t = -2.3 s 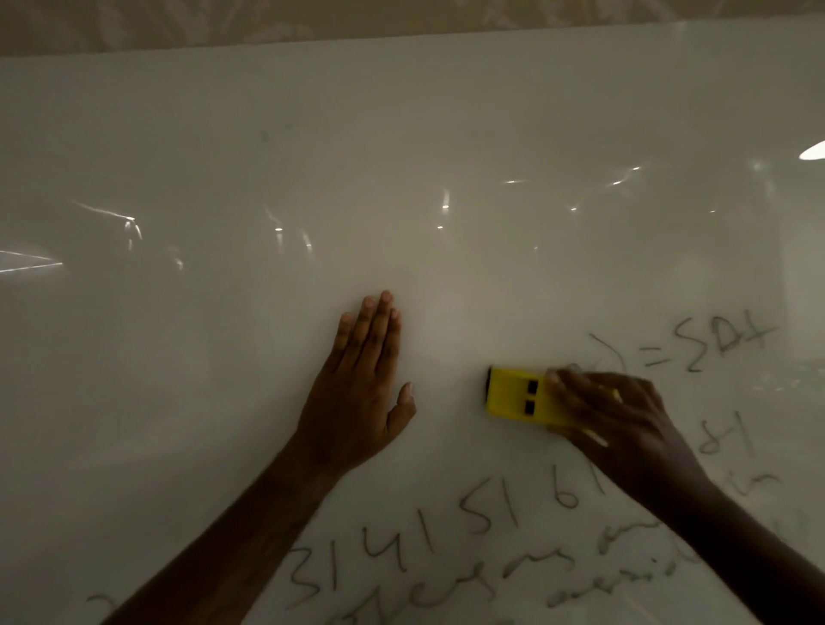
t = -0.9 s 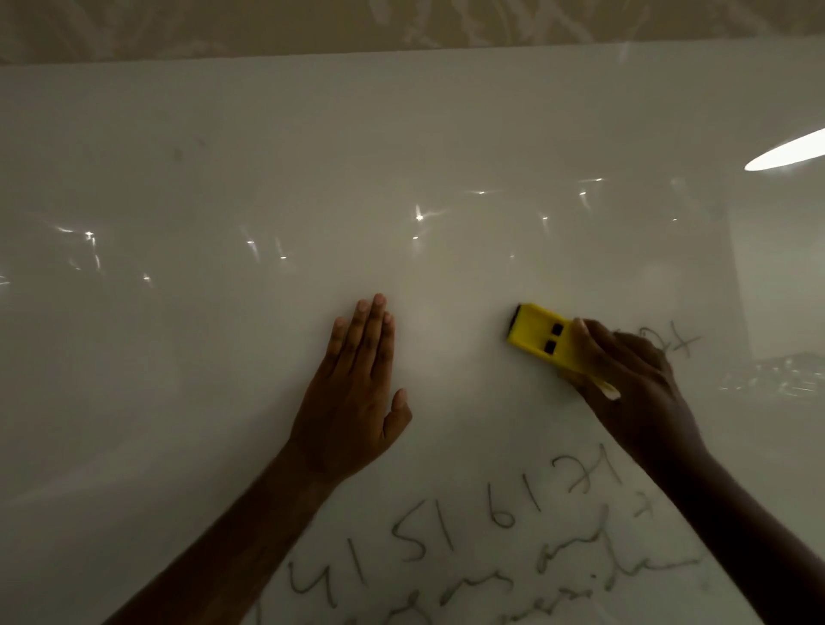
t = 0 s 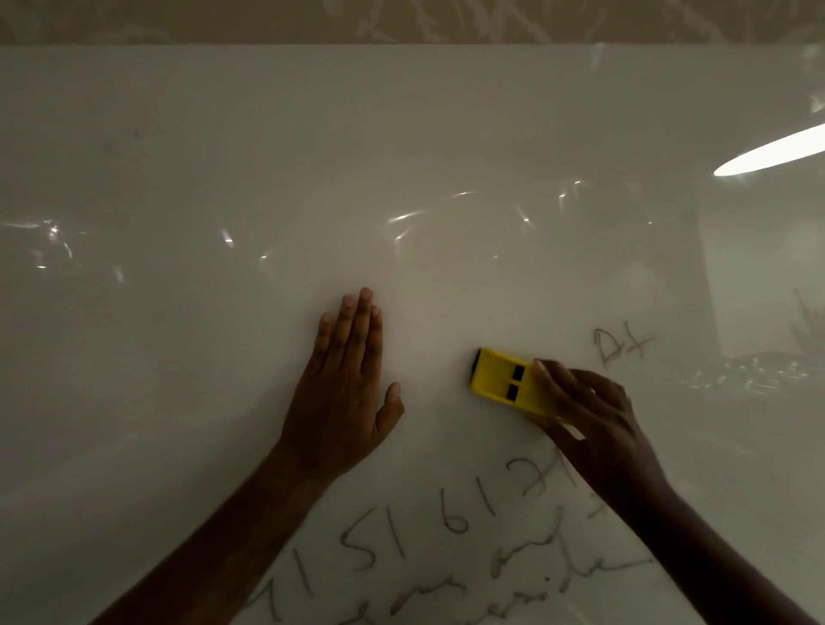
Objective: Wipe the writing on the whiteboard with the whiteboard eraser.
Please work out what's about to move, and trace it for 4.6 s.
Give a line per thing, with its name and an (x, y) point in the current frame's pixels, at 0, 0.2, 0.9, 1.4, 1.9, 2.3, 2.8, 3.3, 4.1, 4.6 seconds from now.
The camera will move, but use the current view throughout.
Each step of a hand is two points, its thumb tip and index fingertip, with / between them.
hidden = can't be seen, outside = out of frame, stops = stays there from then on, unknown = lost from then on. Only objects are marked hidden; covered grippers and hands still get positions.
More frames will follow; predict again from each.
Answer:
yellow whiteboard eraser: (526, 388) (583, 360) (643, 321) (649, 344) (607, 428) (597, 389) (631, 398) (569, 464) (512, 411) (509, 433)
left hand: (391, 377)/(368, 304) (393, 375)/(373, 304) (425, 377)/(404, 306) (436, 384)/(419, 312) (440, 384)/(422, 312) (443, 387)/(423, 313) (386, 386)/(360, 314) (320, 396)/(289, 325) (319, 399)/(288, 327) (314, 412)/(282, 338)
right hand: (537, 417)/(540, 366) (593, 391)/(602, 343) (638, 357)/(663, 305) (649, 374)/(674, 332) (618, 453)/(632, 402) (594, 437)/(617, 384) (626, 434)/(658, 388) (573, 494)/(584, 429) (523, 441)/(516, 392) (524, 455)/(515, 401)

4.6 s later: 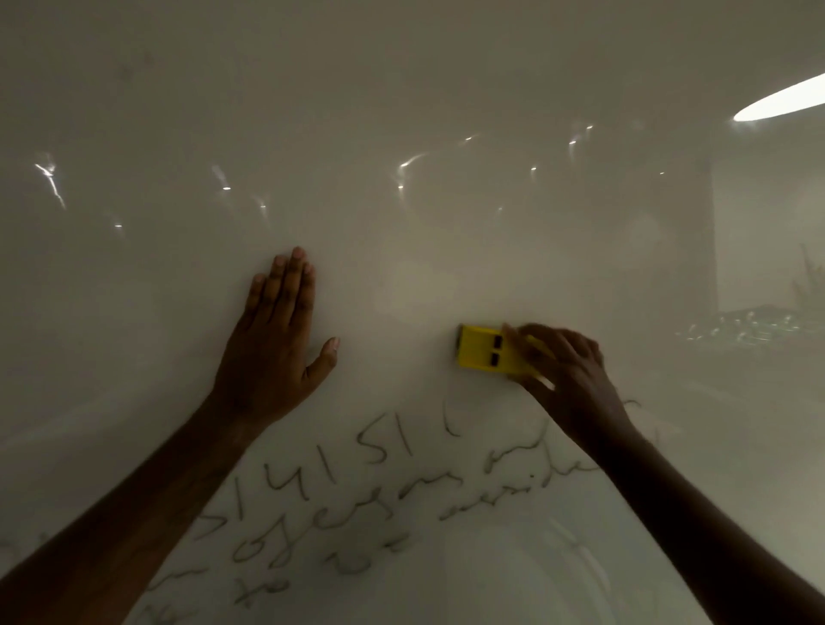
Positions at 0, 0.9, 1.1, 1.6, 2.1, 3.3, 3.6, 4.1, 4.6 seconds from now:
yellow whiteboard eraser: (504, 353) (426, 415) (482, 438) (404, 457) (364, 422) (328, 479) (310, 435) (334, 450) (340, 490)
left hand: (331, 332)/(301, 265) (265, 374)/(241, 310) (258, 379)/(233, 315) (246, 388)/(213, 325) (228, 397)/(195, 335) (76, 422)/(20, 362) (75, 430)/(11, 369) (49, 440)/outside (25, 460)/outside
right hand: (516, 372)/(511, 325) (451, 430)/(431, 396) (503, 439)/(481, 405) (422, 469)/(402, 435) (385, 443)/(367, 408) (354, 487)/(327, 457) (327, 446)/(312, 408) (348, 458)/(326, 419) (361, 502)/(334, 468)

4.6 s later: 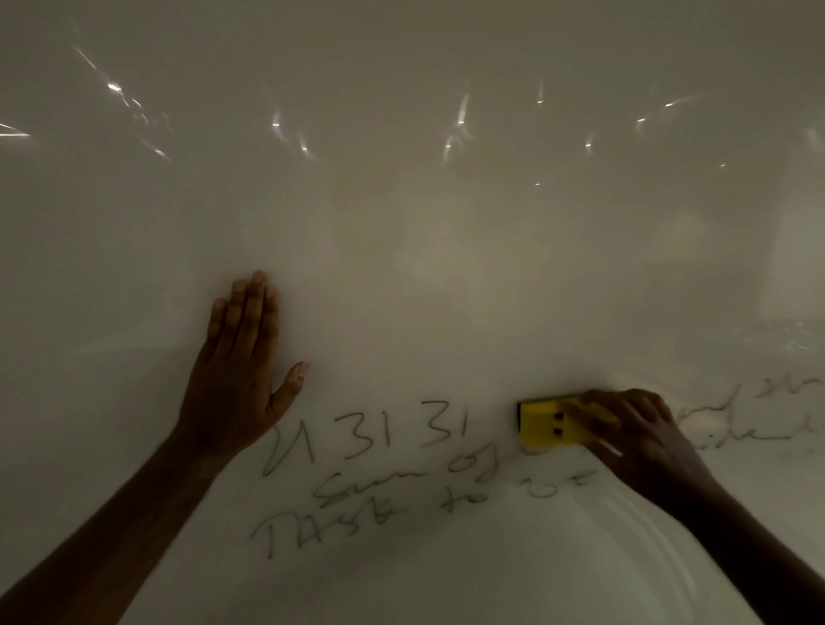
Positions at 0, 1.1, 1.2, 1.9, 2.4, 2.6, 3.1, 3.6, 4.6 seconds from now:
yellow whiteboard eraser: (567, 421) (470, 450) (488, 421) (443, 389) (421, 429) (356, 415) (352, 399) (330, 411) (323, 467)
left hand: (302, 353)/(264, 286) (298, 364)/(262, 295) (300, 365)/(262, 297) (255, 370)/(228, 308) (235, 376)/(209, 315) (236, 376)/(209, 315) (231, 377)/(205, 318) (227, 380)/(197, 323) (212, 380)/(192, 329)
right hand: (584, 435)/(567, 401) (492, 448)/(469, 423) (504, 427)/(486, 395) (452, 400)/(432, 361) (440, 438)/(416, 405) (374, 429)/(349, 391) (368, 409)/(346, 372) (352, 417)/(331, 380) (346, 468)/(316, 444)

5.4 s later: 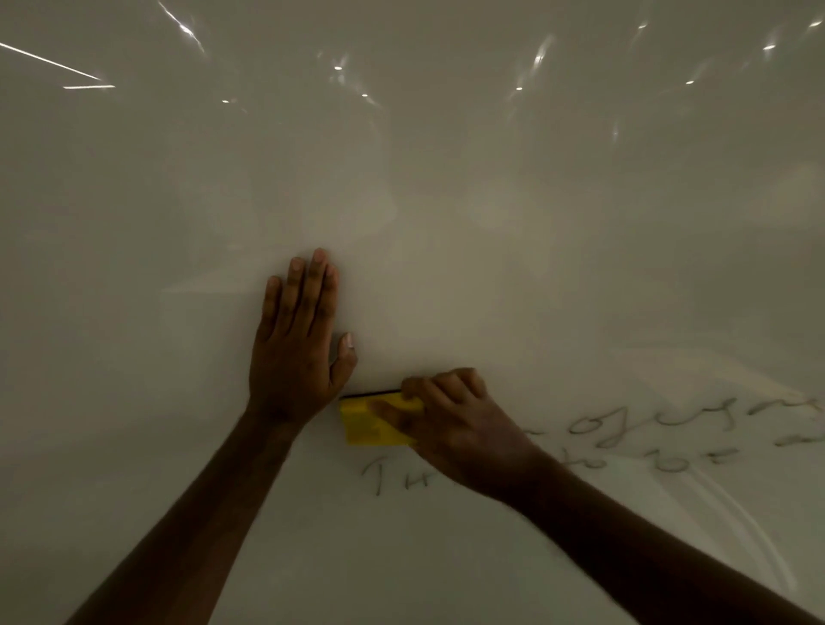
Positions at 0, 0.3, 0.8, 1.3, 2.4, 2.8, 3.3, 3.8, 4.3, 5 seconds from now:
yellow whiteboard eraser: (388, 417) (431, 486) (401, 505) (414, 470) (523, 386) (592, 447) (614, 480) (620, 441) (687, 377) (747, 374)
left hand: (343, 327)/(321, 263) (343, 329)/(320, 265) (341, 329)/(318, 266) (341, 328)/(318, 267) (380, 348)/(333, 289) (429, 345)/(389, 282) (515, 326)/(485, 259) (540, 318)/(520, 247) (565, 321)/(541, 250) (618, 318)/(599, 248)
right hand: (410, 417)/(383, 390) (449, 481)/(415, 464) (417, 510)/(386, 504) (441, 478)/(411, 467) (543, 387)/(520, 357) (609, 437)/(579, 426) (632, 471)/(605, 459) (635, 442)/(614, 420) (699, 392)/(694, 351) (764, 384)/(759, 342)

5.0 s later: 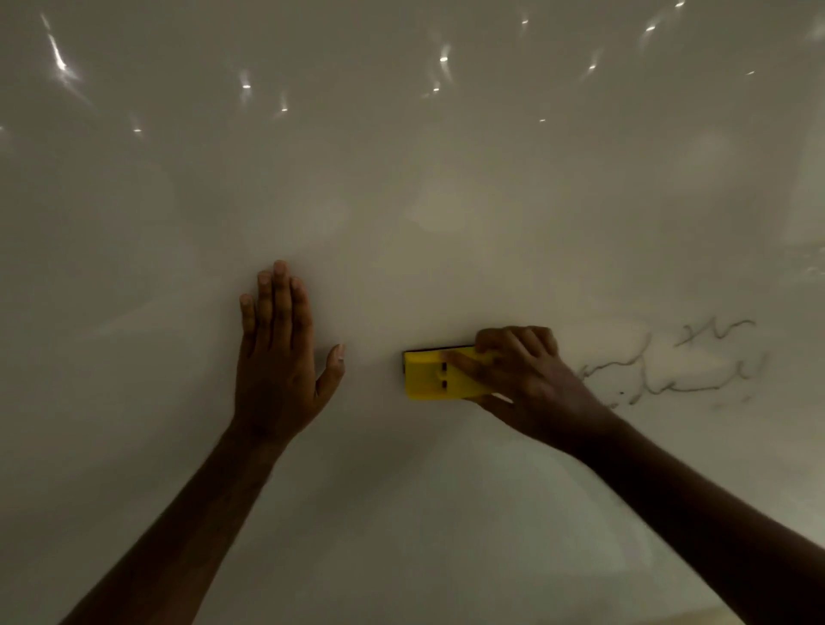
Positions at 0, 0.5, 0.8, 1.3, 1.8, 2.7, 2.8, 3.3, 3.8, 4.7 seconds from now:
yellow whiteboard eraser: (454, 372) (515, 412) (506, 416) (563, 321) (614, 346) (728, 295) (658, 313) (794, 285) (772, 314) (729, 372)
left hand: (334, 336)/(287, 275) (356, 331)/(313, 267) (377, 325)/(335, 259) (410, 323)/(366, 256) (421, 317)/(378, 250) (474, 309)/(434, 238) (485, 303)/(443, 233) (501, 302)/(454, 233) (525, 309)/(488, 238) (535, 317)/(499, 245)
right hand: (473, 379)/(457, 341) (533, 401)/(510, 375) (527, 416)/(504, 391) (573, 337)/(577, 293) (618, 365)/(635, 317) (684, 322)/(750, 287) (642, 340)/(694, 302) (759, 306)/outside (748, 340)/(803, 303) (698, 397)/(747, 370)

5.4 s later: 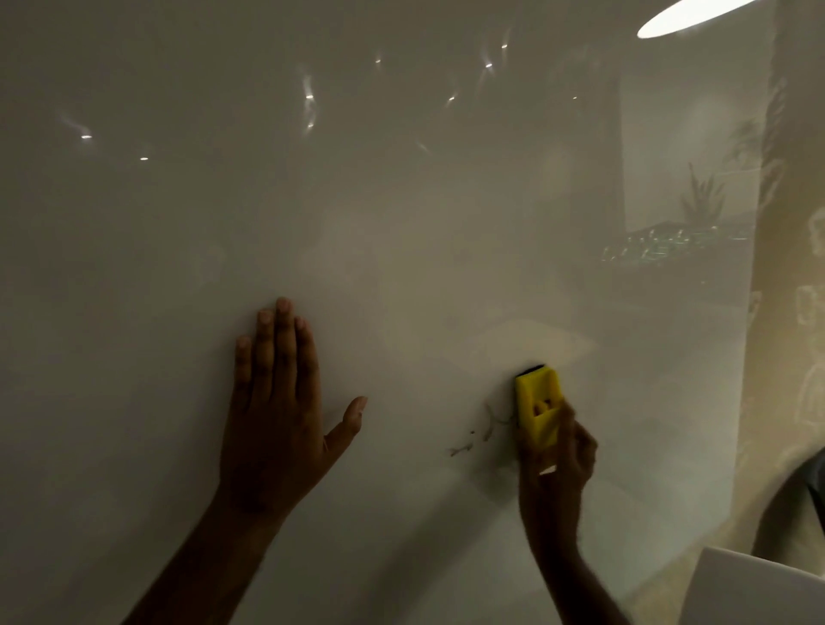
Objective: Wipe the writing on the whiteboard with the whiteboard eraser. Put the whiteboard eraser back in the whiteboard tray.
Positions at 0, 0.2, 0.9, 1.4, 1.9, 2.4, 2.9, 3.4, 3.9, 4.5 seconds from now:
yellow whiteboard eraser: (541, 415) (556, 407) (535, 392) (515, 418) (429, 462) (363, 169) outside (149, 477) (467, 623) outside
left hand: (353, 384)/(291, 314) (353, 386)/(293, 315) (333, 400)/(290, 327) (297, 415)/(248, 345) (205, 447)/(143, 381) outside outside outside outside outside
right hand: (523, 441)/(565, 409) (539, 433)/(579, 396) (519, 418)/(557, 381) (504, 446)/(540, 404) (422, 479)/(453, 428) (341, 200)/(408, 151) outside (177, 492)/(135, 444) outside/(485, 608) outside

